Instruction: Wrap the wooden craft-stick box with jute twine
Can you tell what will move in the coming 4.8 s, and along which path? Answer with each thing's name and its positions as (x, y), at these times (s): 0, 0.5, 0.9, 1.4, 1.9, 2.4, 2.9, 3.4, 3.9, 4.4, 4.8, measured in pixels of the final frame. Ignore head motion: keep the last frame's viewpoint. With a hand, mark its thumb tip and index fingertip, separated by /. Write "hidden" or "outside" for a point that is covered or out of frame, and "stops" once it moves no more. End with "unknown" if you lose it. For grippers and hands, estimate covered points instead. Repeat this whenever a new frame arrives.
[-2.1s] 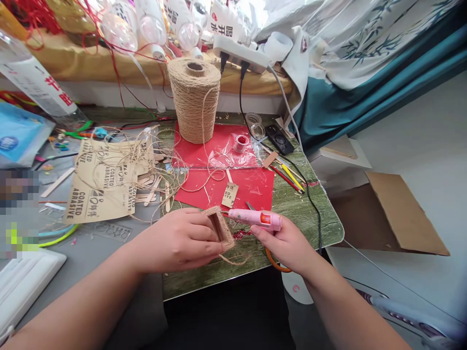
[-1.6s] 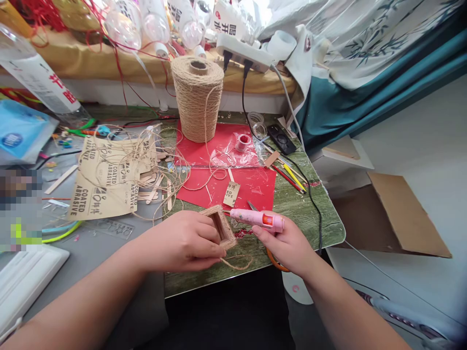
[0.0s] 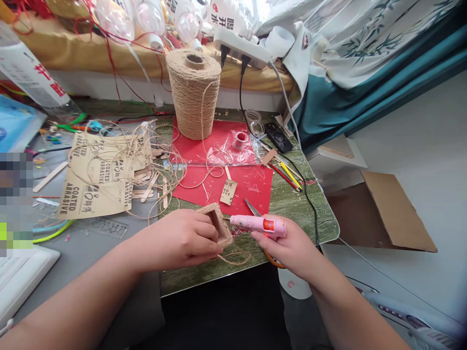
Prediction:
twine-wrapped craft-stick box: (215, 227) (215, 227) (215, 227) (214, 227) (212, 229) (213, 229) (210, 239) (213, 230) (208, 237) stops
pink hot glue gun: (261, 226) (264, 231) (268, 234) (271, 240) (270, 239) (272, 231) (294, 204) (298, 203) stops
jute twine strand: (235, 262) (236, 262) (235, 262) (235, 261) (234, 263) (234, 264) (239, 243) (228, 246) (225, 212) (222, 213) (222, 215)
left hand: (218, 255)/(222, 254) (218, 254)/(221, 253) (218, 254)/(223, 252) (217, 254)/(223, 254) (215, 256)/(219, 256) (216, 255)/(219, 256) (209, 232)/(231, 232) (220, 258)/(228, 261) (208, 209)/(214, 204) (210, 213)/(219, 210) (211, 216)/(221, 212)
right hand: (250, 234)/(236, 220) (255, 239)/(241, 225) (260, 245)/(241, 230) (265, 250)/(249, 239) (262, 250)/(246, 237) (264, 238)/(253, 225) (287, 209)/(289, 204) (234, 273)/(226, 251) (233, 222)/(228, 217) (224, 220)/(221, 214) (225, 221)/(221, 219)

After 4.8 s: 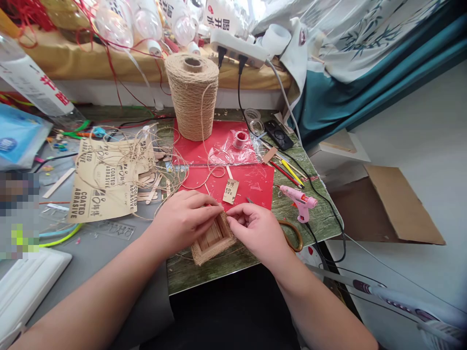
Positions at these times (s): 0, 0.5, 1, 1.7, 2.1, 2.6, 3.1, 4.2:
twine-wrapped craft-stick box: (212, 237) (213, 237) (212, 241) (212, 241) (210, 239) (212, 240) (213, 246) (212, 252)
jute twine strand: (225, 214) (224, 215) (226, 219) (229, 228) (229, 229) (231, 231) (233, 233) (232, 243)
left hand: (215, 215)/(224, 211) (212, 215)/(218, 210) (216, 220)/(225, 214) (217, 219)/(223, 214) (218, 216)/(221, 206) (219, 222)/(218, 220) (224, 237)/(235, 231) (224, 240)/(239, 234)
right hand: (228, 220)/(225, 218) (229, 221)/(224, 219) (232, 229)/(227, 227) (238, 239)/(231, 241) (238, 243)/(228, 240) (239, 244)/(228, 240) (240, 247)/(227, 240) (237, 248)/(230, 251)

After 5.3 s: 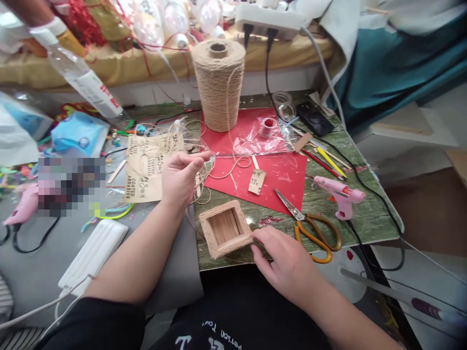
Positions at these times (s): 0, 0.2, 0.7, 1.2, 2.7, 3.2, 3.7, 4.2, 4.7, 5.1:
twine-wrapped craft-stick box: (226, 228) (223, 231) (222, 230) (224, 229) (225, 229) (223, 230) (223, 230) (223, 226) (217, 216) (220, 215)
jute twine strand: (250, 236) (249, 239) (249, 238) (250, 238) (248, 247) (252, 253) (256, 256) (256, 255) (256, 268) (248, 255)
left hand: (202, 160)/(195, 165) (194, 157)/(192, 159) (194, 157)/(193, 160) (208, 167)/(191, 169) (225, 181)/(211, 179) (216, 175)/(210, 177) (209, 171)/(205, 181) (246, 250)/(252, 244) (248, 244)/(246, 249) (244, 243)/(240, 248)
right hand: (258, 246)/(250, 241) (256, 247)/(249, 242) (254, 248)/(247, 241) (257, 249)/(248, 241) (256, 258)/(246, 243) (259, 261)/(256, 256) (268, 259)/(266, 262) (298, 230)/(302, 223) (313, 236)/(311, 230) (319, 241)/(315, 229)

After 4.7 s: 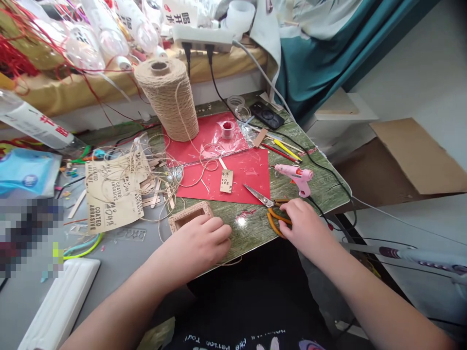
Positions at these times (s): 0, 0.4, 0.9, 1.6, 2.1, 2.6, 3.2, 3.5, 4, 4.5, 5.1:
orange-handled scissors: (274, 208) (276, 210) (268, 221) (258, 222) (253, 224) (253, 222) (252, 222) (253, 222) (256, 224) (273, 206) (274, 202)
jute twine strand: (232, 262) (219, 250) (209, 239) (207, 235) (207, 235) (208, 234) (208, 234) (209, 234) (203, 230) (216, 241) (221, 246)
left hand: (222, 242)/(221, 246) (215, 241)/(211, 246) (205, 228)/(201, 230) (204, 219)/(203, 221) (206, 219)/(204, 220) (206, 219)/(206, 218) (207, 219)/(205, 220) (207, 219)/(205, 219) (204, 216)/(204, 216) (210, 235)/(216, 239) (214, 240)/(217, 237)
right hand: (282, 219)/(280, 214) (289, 222)/(284, 212) (274, 229)/(277, 222) (260, 235)/(267, 217) (253, 238)/(261, 217) (253, 233)/(262, 216) (256, 228)/(265, 216) (258, 228)/(266, 216) (261, 227)/(269, 216) (271, 214)/(284, 216) (271, 221)/(266, 210)

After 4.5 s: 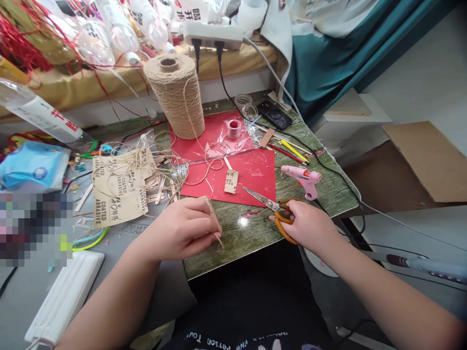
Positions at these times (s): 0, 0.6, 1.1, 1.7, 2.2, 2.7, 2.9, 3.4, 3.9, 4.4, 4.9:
jute twine strand: (220, 241) (225, 247) (226, 267) (214, 243) (222, 227) (218, 208) (217, 207) stops
left hand: (214, 235)/(220, 239) (219, 240)/(222, 237) (219, 239)/(229, 238) (209, 202)/(208, 194) (211, 200)/(208, 203) (207, 197)/(204, 197) (207, 199)/(203, 199) (200, 189)/(197, 203) (211, 199)/(209, 199) stops
right hand: (275, 216)/(290, 219) (277, 223)/(272, 212) (234, 227)/(222, 233) (263, 201)/(254, 209) (226, 225)/(222, 230) (222, 216)/(218, 217) (220, 215)/(214, 206) (217, 217)/(209, 206) (219, 218)/(209, 208) (218, 216)/(210, 204) (222, 220)/(210, 203)

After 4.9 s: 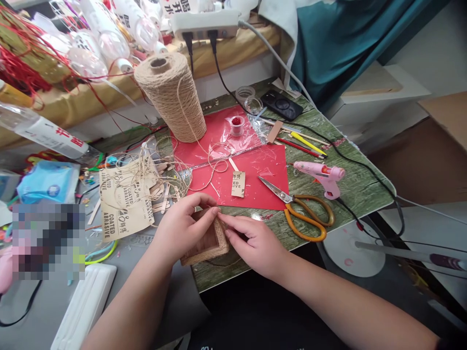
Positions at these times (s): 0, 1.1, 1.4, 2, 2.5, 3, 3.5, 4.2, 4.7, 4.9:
pink hot glue gun: (324, 174) (337, 171) (274, 228) (259, 226) (259, 227) (260, 231) (264, 238) (267, 244) (268, 246) (269, 248)
jute twine strand: (220, 216) (238, 233) (232, 231) (233, 237) (233, 238) (234, 239) (229, 233) (229, 234) stops
right hand: (228, 232)/(214, 213) (316, 181)/(313, 174) (264, 243)/(245, 224) (250, 240)/(243, 225) (247, 240)/(233, 222) (248, 242)/(235, 226) (252, 251)/(233, 233) (257, 256)/(240, 240) (258, 261)/(246, 245) (259, 263)/(249, 250)

